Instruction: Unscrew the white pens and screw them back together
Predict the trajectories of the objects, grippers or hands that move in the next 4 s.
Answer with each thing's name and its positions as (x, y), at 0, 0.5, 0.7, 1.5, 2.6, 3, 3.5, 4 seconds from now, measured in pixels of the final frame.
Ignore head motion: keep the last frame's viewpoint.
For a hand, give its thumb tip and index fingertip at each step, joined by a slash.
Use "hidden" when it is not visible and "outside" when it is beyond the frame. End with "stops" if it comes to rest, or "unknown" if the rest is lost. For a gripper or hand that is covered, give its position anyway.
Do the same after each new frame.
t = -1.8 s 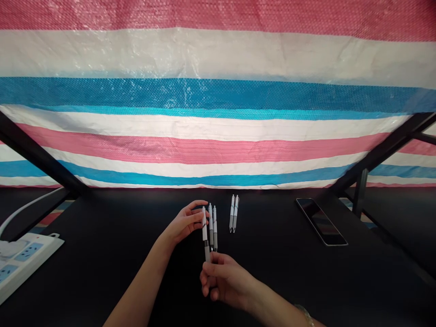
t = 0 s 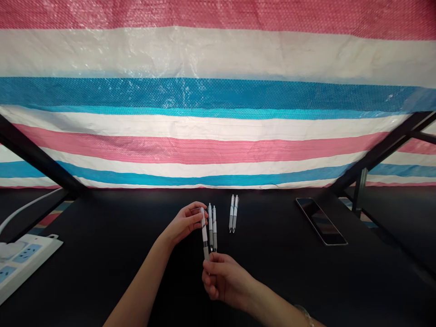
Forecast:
right hand: (203, 262)/(211, 266) (205, 260)/(203, 266) (208, 252)/(201, 262) (207, 254)/(207, 263) (203, 260)/(200, 268) (204, 257)/(198, 266) (205, 256)/(197, 263) (208, 255)/(197, 261)

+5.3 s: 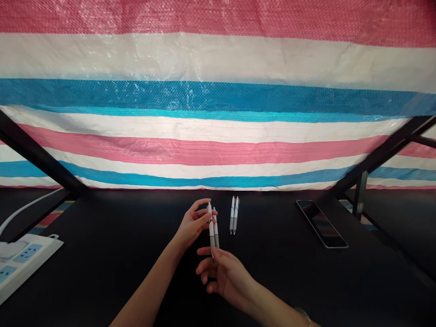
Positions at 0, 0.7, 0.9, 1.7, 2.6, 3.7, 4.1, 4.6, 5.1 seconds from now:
white pen with grey grip: (212, 233) (212, 232) (211, 232) (206, 220) (208, 215) stops
white pen with grey grip: (232, 215) (232, 215) (232, 215) (232, 215) (234, 224) (247, 225) (218, 245) stops
left hand: (212, 214)/(210, 202) (210, 212)/(206, 204) (209, 212)/(205, 204) (206, 213)/(203, 199) (213, 239)/(217, 224) (216, 242)/(211, 220) (205, 229)/(202, 222) (210, 234)/(213, 230) (204, 230)/(208, 227)
right hand: (214, 246)/(199, 252) (211, 254)/(201, 248) (211, 255)/(201, 247) (239, 227)/(230, 221) (237, 232)/(229, 227) (256, 236)/(257, 235) (233, 264)/(235, 262) (230, 263)/(227, 282) (235, 253)/(235, 275)

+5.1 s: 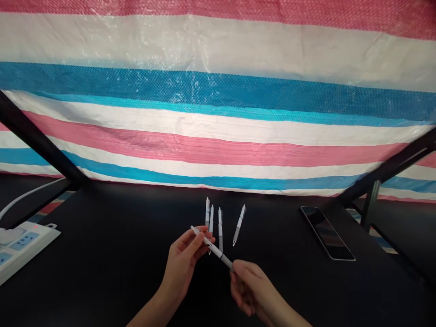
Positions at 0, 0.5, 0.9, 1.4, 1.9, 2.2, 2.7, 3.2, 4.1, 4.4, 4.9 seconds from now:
white pen with grey grip: (215, 250) (215, 248) (217, 246) (218, 248) (216, 243) (216, 241) (221, 251) (217, 243) (223, 246) stops
left hand: (202, 231)/(207, 228) (201, 233)/(204, 231) (201, 233)/(205, 231) (203, 235)/(206, 233) (191, 229)/(194, 227) (188, 228)/(190, 227) (202, 238)/(205, 235) (195, 230)/(197, 227) (206, 239)/(209, 236) stops
right hand: (234, 258)/(232, 281) (235, 256)/(231, 278) (241, 249)/(239, 274) (241, 249)/(237, 267) (247, 251)/(242, 248) (251, 249)/(247, 247) (244, 256)/(240, 253) (246, 254)/(242, 255) (245, 251)/(240, 252) (243, 251)/(234, 256) (241, 254)/(237, 264)

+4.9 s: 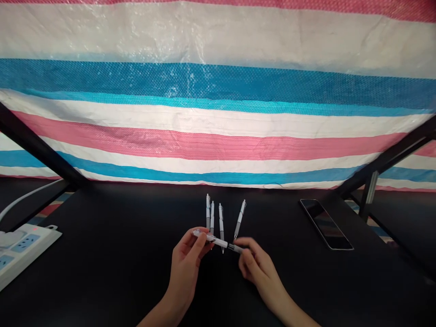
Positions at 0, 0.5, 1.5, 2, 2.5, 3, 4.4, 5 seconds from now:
white pen with grey grip: (221, 243) (229, 253) (235, 255) (232, 255) (225, 248) (223, 250) (213, 251) (211, 246)
left hand: (205, 234)/(209, 232) (212, 238)/(217, 238) (222, 247)/(228, 247) (217, 243)/(224, 244) (211, 237)/(217, 238) (209, 236)/(215, 237) (213, 235)/(205, 220) (209, 225)/(201, 211)
right hand: (242, 248)/(239, 258) (235, 259)/(236, 257) (242, 253)/(241, 266) (240, 253)/(236, 263) (237, 257)/(237, 261) (238, 251)/(230, 264) (233, 258)/(225, 255) (235, 257)/(226, 253)

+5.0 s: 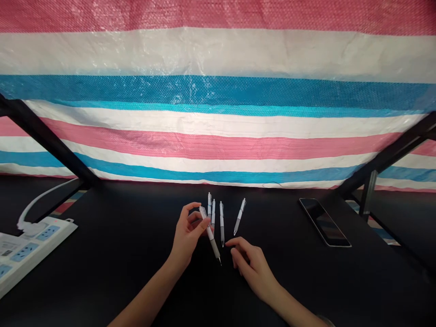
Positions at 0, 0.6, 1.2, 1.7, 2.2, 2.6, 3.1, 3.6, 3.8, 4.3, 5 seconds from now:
white pen with grey grip: (211, 235) (209, 221) (195, 214) (209, 218) stops
white pen with grey grip: (239, 217) (239, 217) (239, 217) (242, 218) (250, 222) (228, 244) (220, 251) (219, 252) (222, 250) (222, 252) (219, 247)
left hand: (209, 218)/(202, 206) (213, 203)/(209, 188) (200, 201)/(199, 191) (211, 225)/(212, 212) (208, 233)/(212, 224) (214, 242)/(215, 226) (209, 237)/(208, 244) (207, 238)/(205, 252) (211, 241)/(212, 243) (210, 245)/(210, 250) (206, 242)/(207, 245)
right hand: (233, 248)/(225, 246) (235, 241)/(229, 240) (241, 236)/(232, 227) (251, 235)/(233, 222) (252, 230)/(247, 227) (241, 245)/(245, 246) (229, 257)/(221, 267) (234, 266)/(223, 254) (234, 259)/(225, 259) (238, 253)/(238, 267) (238, 248)/(242, 264)

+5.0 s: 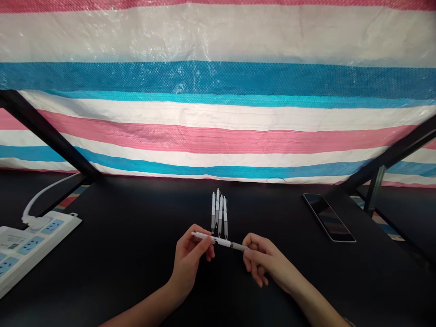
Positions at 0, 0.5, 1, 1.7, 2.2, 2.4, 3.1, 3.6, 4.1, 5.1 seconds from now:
white pen with grey grip: (223, 242) (223, 242) (223, 238) (221, 233) (222, 240) (223, 241) (221, 238) (221, 238) (215, 233) (215, 241)
left hand: (210, 236)/(211, 240) (210, 236)/(212, 239) (207, 230)/(207, 237) (200, 225)/(200, 233) (210, 233)/(210, 240) (210, 234)/(211, 238) (209, 232)/(208, 239) (211, 233)/(211, 237) (211, 228)/(213, 222) (214, 229)/(209, 210)
right hand: (243, 242)/(246, 259) (246, 238)/(248, 257) (248, 240)/(247, 242) (255, 233)/(255, 236) (243, 245)/(240, 247) (245, 239)/(240, 249) (242, 244)/(239, 247) (240, 245)/(241, 255) (231, 260)/(227, 262) (231, 264)/(224, 260)

